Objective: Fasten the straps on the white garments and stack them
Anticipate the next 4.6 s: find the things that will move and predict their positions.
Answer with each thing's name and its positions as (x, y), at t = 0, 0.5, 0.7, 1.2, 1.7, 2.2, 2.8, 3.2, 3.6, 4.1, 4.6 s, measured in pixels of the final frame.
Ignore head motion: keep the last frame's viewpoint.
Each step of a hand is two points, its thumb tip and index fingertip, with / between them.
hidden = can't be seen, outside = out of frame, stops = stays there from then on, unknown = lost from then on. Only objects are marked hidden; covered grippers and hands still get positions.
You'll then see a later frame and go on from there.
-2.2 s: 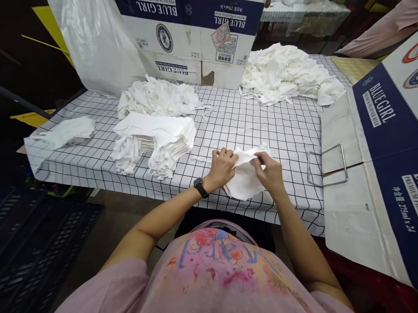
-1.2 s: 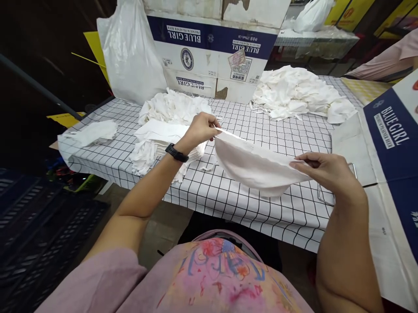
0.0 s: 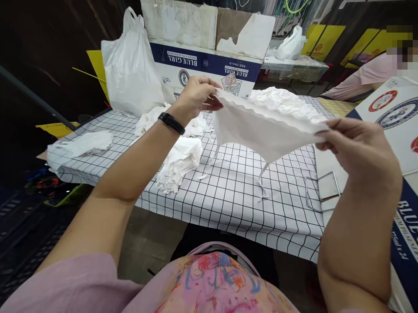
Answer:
white camisole bra with straps: (263, 130) (250, 161) (260, 168) (296, 129) (299, 126) (280, 132) (283, 133) (267, 134) (266, 139) (310, 152) (275, 204)
left hand: (222, 95)/(222, 90) (264, 116)/(267, 107) (274, 117)/(270, 107) (242, 142)/(241, 139) (229, 114)/(229, 103) (220, 109)/(225, 107) (218, 101)/(217, 100) (212, 114)/(210, 109) (206, 113)/(203, 110) (206, 112)/(207, 109) (209, 146)/(210, 143)
right hand: (310, 138)/(310, 134) (260, 123)/(258, 124) (269, 119)/(273, 127) (368, 70)/(361, 77) (375, 90)/(388, 82) (346, 115)/(340, 110) (345, 114)/(341, 111) (320, 119)/(314, 119) (339, 109)/(351, 109) unknown

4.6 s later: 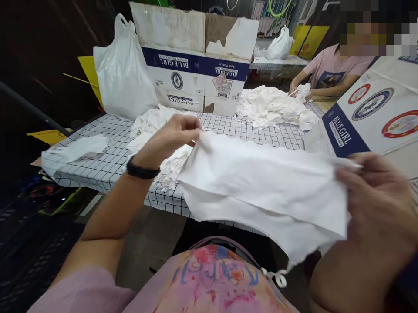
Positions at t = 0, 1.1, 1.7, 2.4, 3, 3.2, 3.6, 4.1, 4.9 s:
white camisole bra with straps: (265, 190) (239, 169) stops
left hand: (201, 140)/(201, 137) (221, 174)/(225, 164) (267, 197)/(273, 187) stops
right hand: (312, 168)/(323, 158) (265, 184)/(263, 176) (263, 210)/(263, 213) (258, 218)/(259, 216) (260, 220)/(260, 226) (262, 225)/(264, 237) (258, 232)/(264, 234) (264, 239)/(261, 236) (280, 240)/(282, 233)

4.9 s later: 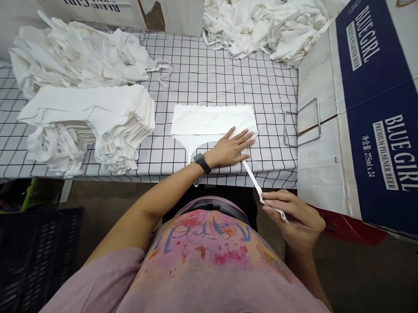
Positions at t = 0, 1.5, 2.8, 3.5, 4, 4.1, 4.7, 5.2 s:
left hand: (250, 156)/(257, 141) (234, 142)/(235, 147) (228, 127)/(225, 135) (227, 129)/(225, 136) (227, 127)/(226, 136) (227, 126)/(226, 136) (228, 128)/(226, 137) (226, 134)/(228, 138)
right hand: (262, 204)/(265, 203) (242, 148)/(243, 151) (229, 128)/(229, 136) (228, 126)/(231, 135) (229, 127)/(232, 134) (231, 127)/(233, 134) (233, 129)/(235, 135) (245, 168)/(248, 171)

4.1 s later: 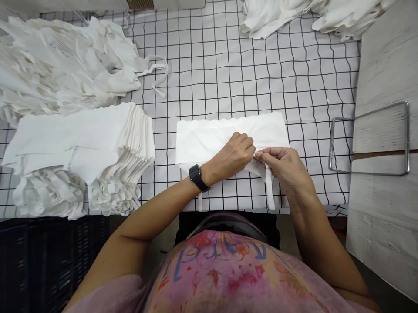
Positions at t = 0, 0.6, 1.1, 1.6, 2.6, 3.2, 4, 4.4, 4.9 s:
white camisole bra with straps: (231, 139) (232, 140) (238, 145) (231, 162) (243, 150) (240, 157) (237, 165) (236, 173) (236, 163)
left hand: (249, 148)/(246, 158) (250, 150)/(247, 160) (247, 158)/(249, 161) (195, 187)/(200, 186) (204, 156)/(204, 145) (220, 192)/(219, 175) (221, 192)/(220, 174) (221, 193)/(219, 173) (206, 178)/(210, 170)
right hand: (255, 153)/(257, 161) (259, 156)/(260, 162) (276, 211)/(277, 206) (237, 219)/(239, 222) (261, 175)/(258, 168) (207, 220)/(208, 220) (255, 282)/(244, 255) (279, 300)/(262, 292) (252, 224)/(247, 225)

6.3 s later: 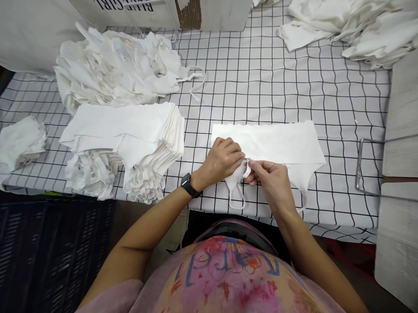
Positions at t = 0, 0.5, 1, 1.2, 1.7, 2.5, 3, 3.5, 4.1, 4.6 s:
white camisole bra with straps: (268, 150) (267, 149) (266, 149) (267, 150) (264, 152) (263, 148) (262, 147) (268, 149) (358, 44) (375, 27)
left hand: (243, 156)/(242, 159) (243, 156)/(241, 162) (242, 158)/(239, 168) (242, 157)/(238, 167) (229, 155)/(231, 140) (220, 134)/(214, 124) (221, 136)/(216, 122) (218, 133)/(217, 124) outside unknown
right hand: (247, 160)/(246, 169) (248, 158)/(248, 165) (242, 162)/(248, 172) (240, 162)/(247, 175) (300, 154)/(306, 141) (305, 127)/(312, 130) (307, 129)/(315, 125) unknown

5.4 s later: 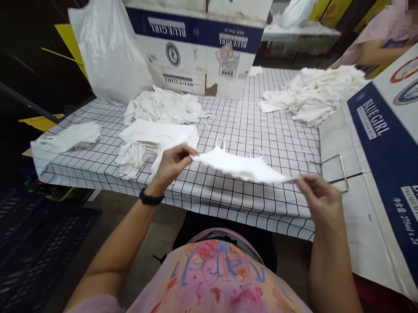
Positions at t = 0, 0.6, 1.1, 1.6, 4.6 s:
white camisole bra with straps: (240, 165) (228, 190) (143, 161) (166, 137) (168, 129)
left hand: (196, 157)/(197, 155) (186, 195)/(188, 195) (53, 126)/(49, 128) (132, 119)/(130, 120) (188, 76)/(184, 75)
right hand: (296, 177)/(296, 178) (288, 225)/(288, 224) (194, 136)/(198, 141) (190, 126)/(192, 130) (184, 96)/(182, 95)

